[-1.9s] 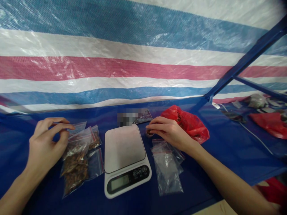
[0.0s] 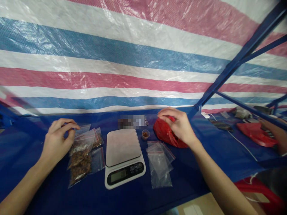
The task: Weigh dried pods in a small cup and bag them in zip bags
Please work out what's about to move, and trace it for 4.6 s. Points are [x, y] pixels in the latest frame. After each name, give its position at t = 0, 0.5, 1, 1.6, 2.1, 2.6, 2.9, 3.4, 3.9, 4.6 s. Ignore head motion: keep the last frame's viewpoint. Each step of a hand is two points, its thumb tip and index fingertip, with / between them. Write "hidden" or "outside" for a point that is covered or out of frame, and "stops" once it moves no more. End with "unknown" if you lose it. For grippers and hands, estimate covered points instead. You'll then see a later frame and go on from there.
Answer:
red plastic bag of dried pods: [171, 131] [171, 131] [171, 131] [171, 131] [171, 131] [171, 133] [171, 134] [172, 148] [172, 148] [170, 133]
right hand: [160, 117]/[158, 120] [145, 132]/[142, 133] [145, 134]/[141, 136] [153, 127]/[149, 127] [171, 122]/[173, 125] [170, 126]/[162, 125] [170, 123]/[164, 124] [156, 126]/[155, 126] [149, 134]/[144, 133] [170, 123]/[164, 124]

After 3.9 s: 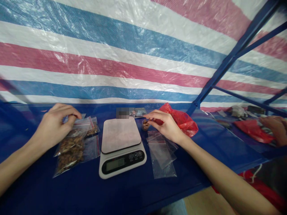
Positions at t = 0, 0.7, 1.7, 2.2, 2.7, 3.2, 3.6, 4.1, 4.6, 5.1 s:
red plastic bag of dried pods: [179, 121] [172, 122] [178, 120] stops
right hand: [149, 121]/[144, 119] [170, 114]/[165, 116] [145, 118]/[143, 119] [153, 117]/[145, 116] [149, 120]/[148, 122] [146, 121]/[142, 117] [144, 128]/[139, 115] [142, 130]/[140, 130] [150, 119]/[149, 120] [158, 165]/[158, 179]

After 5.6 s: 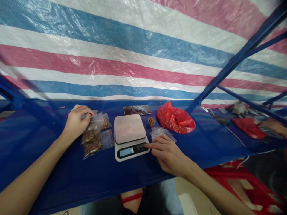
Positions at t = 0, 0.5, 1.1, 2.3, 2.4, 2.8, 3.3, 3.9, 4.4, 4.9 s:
small clear plastic cup: [152, 122] [152, 123] [132, 127] stops
clear zip bag: [84, 116] [85, 117] [85, 117] [133, 113] [132, 115] [119, 116] [95, 116] [92, 117] stops
left hand: [90, 113]/[94, 117] [90, 113]/[94, 117] [89, 114]/[94, 118] [138, 117]/[148, 112] [134, 118]/[144, 114] [118, 113]/[122, 112] [98, 115]/[99, 114] [94, 114]/[95, 112] stops
right hand: [156, 152]/[152, 157] [151, 125]/[151, 111] [134, 131]/[132, 111] [147, 116]/[143, 123] [144, 118]/[138, 122] [168, 120]/[153, 120] [175, 115]/[168, 116] [173, 110]/[168, 113] [137, 121]/[132, 125] [130, 125]/[130, 129]

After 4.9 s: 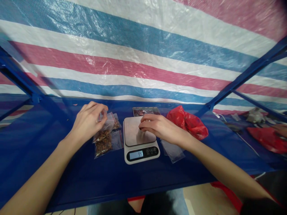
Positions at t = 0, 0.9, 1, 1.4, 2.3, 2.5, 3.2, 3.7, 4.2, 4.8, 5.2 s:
small clear plastic cup: [142, 130] [142, 130] [142, 130] [142, 130] [142, 130] [142, 130] [142, 130] [142, 130] [142, 130] [126, 122] [118, 122]
clear zip bag: [102, 117] [106, 118] [106, 119] [106, 118] [104, 118] [104, 118] [106, 117] [110, 119] [116, 122] [119, 124] [115, 125]
left hand: [104, 113]/[107, 111] [108, 116]/[111, 112] [108, 117]/[112, 112] [108, 117]/[111, 112] [107, 116]/[110, 112] [107, 116]/[111, 113] [107, 117]/[111, 113] [112, 119]/[114, 112] [118, 120]/[122, 118] [122, 124]/[123, 120] [124, 123]/[123, 118]
right hand: [142, 128]/[141, 132] [191, 118]/[187, 120] [186, 119]/[182, 121] [182, 117]/[175, 118] [158, 122]/[154, 125] [148, 125]/[145, 130] [190, 115]/[187, 115] [177, 114]/[173, 113] [139, 136]/[140, 127] [122, 129]/[126, 121] [119, 123]/[109, 120]

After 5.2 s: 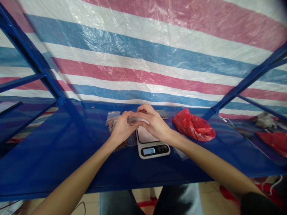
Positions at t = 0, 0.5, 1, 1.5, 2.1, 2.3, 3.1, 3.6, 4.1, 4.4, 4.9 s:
small clear plastic cup: [136, 120] [169, 109] [164, 119] hidden hidden hidden hidden hidden hidden hidden [167, 123]
clear zip bag: [130, 124] [131, 123] [151, 124] [162, 128] [164, 128] [164, 128] [165, 131] [166, 133] [166, 133] [168, 134] [149, 112]
left hand: [138, 122]/[137, 118] [136, 114]/[133, 111] [155, 114]/[149, 117] [159, 118]/[157, 122] [159, 119]/[158, 123] [158, 119]/[156, 121] [164, 122]/[160, 128] [164, 123]/[160, 127] [163, 123]/[160, 128] [165, 126]/[162, 130] [143, 107]/[139, 110]
right hand: [136, 121]/[128, 118] [171, 107]/[167, 106] [169, 115]/[165, 120] [166, 119]/[163, 125] [166, 121]/[165, 128] [167, 121]/[167, 129] [165, 122]/[162, 128] [166, 122]/[167, 131] [165, 123]/[165, 131] [167, 125]/[166, 133] [195, 111]/[190, 114]

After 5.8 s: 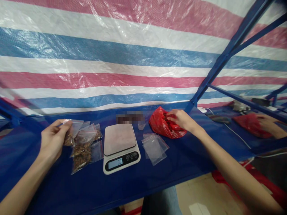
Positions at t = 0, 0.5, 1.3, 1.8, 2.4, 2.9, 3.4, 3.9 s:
clear zip bag: [72, 133] [75, 134] [70, 134] [72, 133] [80, 136] stops
left hand: [76, 122]/[72, 123] [79, 124]/[74, 124] [73, 123]/[69, 123] [74, 123]/[70, 124] [75, 123]/[75, 119] [79, 118]/[83, 116] [81, 121]/[85, 118] [78, 119]/[82, 117]
right hand: [169, 117]/[167, 118] [168, 119]/[165, 120] [174, 126]/[174, 130] [180, 120]/[177, 123] [166, 121]/[156, 119] [162, 118]/[156, 119] [166, 114]/[164, 118] [166, 112]/[165, 115]

